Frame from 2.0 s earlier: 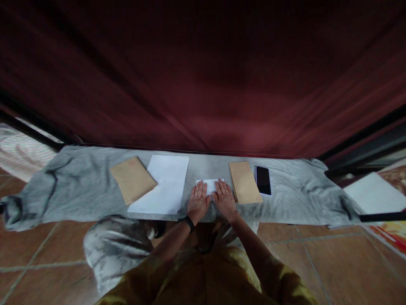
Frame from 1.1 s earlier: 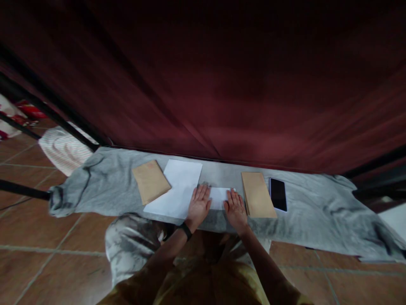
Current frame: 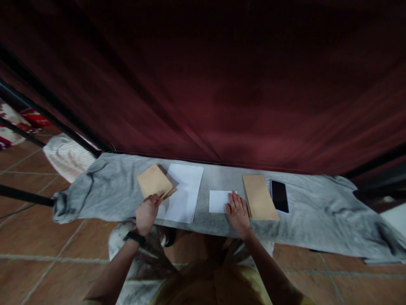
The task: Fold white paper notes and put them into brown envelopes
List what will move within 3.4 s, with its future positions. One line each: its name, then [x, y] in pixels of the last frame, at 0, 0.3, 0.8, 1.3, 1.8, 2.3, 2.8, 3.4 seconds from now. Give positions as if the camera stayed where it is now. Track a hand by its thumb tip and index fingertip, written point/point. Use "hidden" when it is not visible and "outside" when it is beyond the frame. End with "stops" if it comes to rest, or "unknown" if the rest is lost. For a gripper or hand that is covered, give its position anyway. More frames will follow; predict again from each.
brown envelope: [155, 182] [159, 188] [186, 196] [189, 198] [190, 200] [183, 212] [189, 211] [194, 210]
left hand: [159, 200]/[159, 202] [172, 202]/[176, 196] [210, 213]/[213, 198] [190, 223]/[206, 195] [199, 220]/[209, 192] [198, 223]/[201, 196] [202, 220]/[203, 193] [202, 223]/[206, 196]
right hand: [229, 206]/[230, 195] [229, 206]/[230, 195] [228, 206]/[230, 195] [228, 205]/[230, 195] [228, 205]/[230, 194] [229, 204]/[230, 194] [213, 206]/[210, 210] [214, 210]/[210, 208]

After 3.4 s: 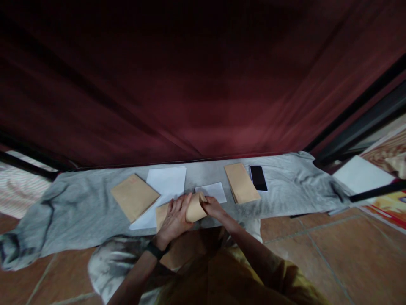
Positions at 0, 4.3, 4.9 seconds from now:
brown envelope: [181, 211] [217, 236] [211, 232]
left hand: [191, 221]/[190, 195] [210, 248]/[224, 230] [202, 245]/[217, 224]

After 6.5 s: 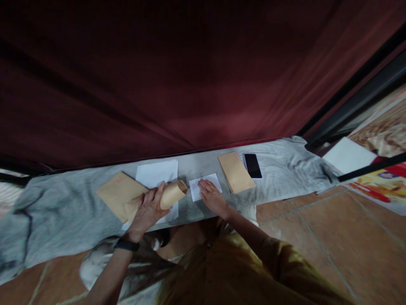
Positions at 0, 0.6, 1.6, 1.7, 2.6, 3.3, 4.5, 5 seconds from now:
left hand: [167, 207]/[164, 184] [167, 207]/[163, 184] [166, 214]/[165, 187] [166, 214]/[164, 187] [210, 211]/[202, 196] [208, 208]/[202, 194] [210, 210]/[201, 198] [210, 214]/[201, 201]
right hand: [201, 194]/[197, 185] [195, 197]/[197, 184] [196, 194]/[197, 182] [196, 194]/[197, 182] [213, 194]/[213, 182] [218, 207]/[218, 194] [207, 188]/[208, 178] [195, 199]/[191, 192]

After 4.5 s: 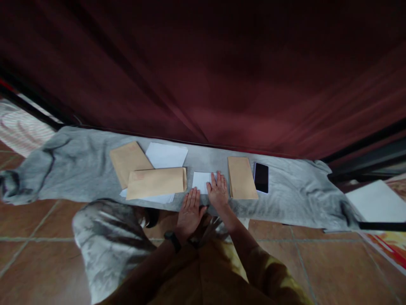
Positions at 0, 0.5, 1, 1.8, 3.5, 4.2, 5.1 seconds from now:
folded white paper note: [207, 183] [207, 183] [207, 183] [207, 183] [208, 184] [208, 186] [206, 193]
left hand: [204, 206]/[199, 191] [204, 210]/[199, 195] [204, 211]/[199, 194] [206, 209]/[204, 193] [198, 192]/[198, 182] [196, 185]/[197, 185] [195, 195]/[199, 186]
right hand: [208, 184]/[213, 174] [193, 190]/[191, 182] [198, 183]/[197, 174] [212, 205]/[216, 192] [208, 198]/[206, 187] [218, 188]/[217, 190] [206, 196]/[208, 186]

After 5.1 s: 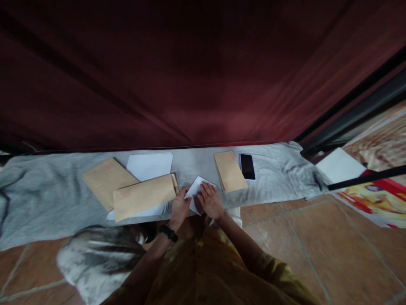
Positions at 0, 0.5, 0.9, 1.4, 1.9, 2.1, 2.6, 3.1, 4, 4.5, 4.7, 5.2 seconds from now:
folded white paper note: [199, 194] [204, 194] [204, 194] [204, 194] [199, 194] [201, 190] [202, 196] [200, 200] [203, 195] [202, 190] [201, 185] [199, 189]
brown envelope: [145, 197] [145, 197] [145, 197] [145, 197] [145, 197] [145, 197] [145, 197] [145, 197] [146, 195] [153, 197] [154, 196] [155, 198]
left hand: [189, 199]/[191, 189] [203, 193]/[204, 184] [207, 193]/[205, 182] [205, 197]/[205, 186] [196, 211]/[205, 203] [193, 197]/[197, 193] [192, 204]/[190, 199] [187, 200]/[186, 197] [162, 207]/[162, 179] [165, 204]/[164, 178] [168, 205]/[166, 178] [170, 203]/[168, 179]
right hand: [200, 197]/[199, 187] [204, 197]/[206, 185] [205, 202]/[207, 189] [206, 209]/[210, 193] [211, 202]/[210, 191] [219, 192]/[218, 185] [209, 196]/[207, 194] [207, 204]/[206, 201] [212, 196]/[212, 195] [213, 191]/[212, 188] [212, 185]/[211, 186] [212, 186]/[210, 188]

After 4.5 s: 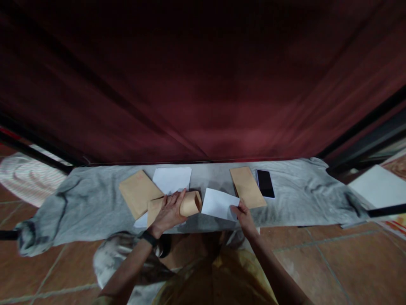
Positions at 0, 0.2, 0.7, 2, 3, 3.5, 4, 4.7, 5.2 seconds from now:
brown envelope: [174, 208] [176, 207] [177, 210] [195, 206] [198, 205] [201, 195] [202, 196] [202, 198] [204, 193]
left hand: [184, 216]/[185, 190] [187, 217]/[187, 190] [189, 216]/[189, 192] [204, 216]/[203, 192] [208, 216]/[208, 193] [212, 214]/[213, 213] [218, 218]/[214, 216] [218, 221]/[215, 217] [218, 222]/[215, 216]
right hand: [231, 206]/[229, 203] [230, 200]/[228, 201] [230, 201]/[227, 203] [217, 204]/[214, 202] [219, 205]/[218, 201] [220, 203]/[220, 204] [222, 204]/[221, 206] stops

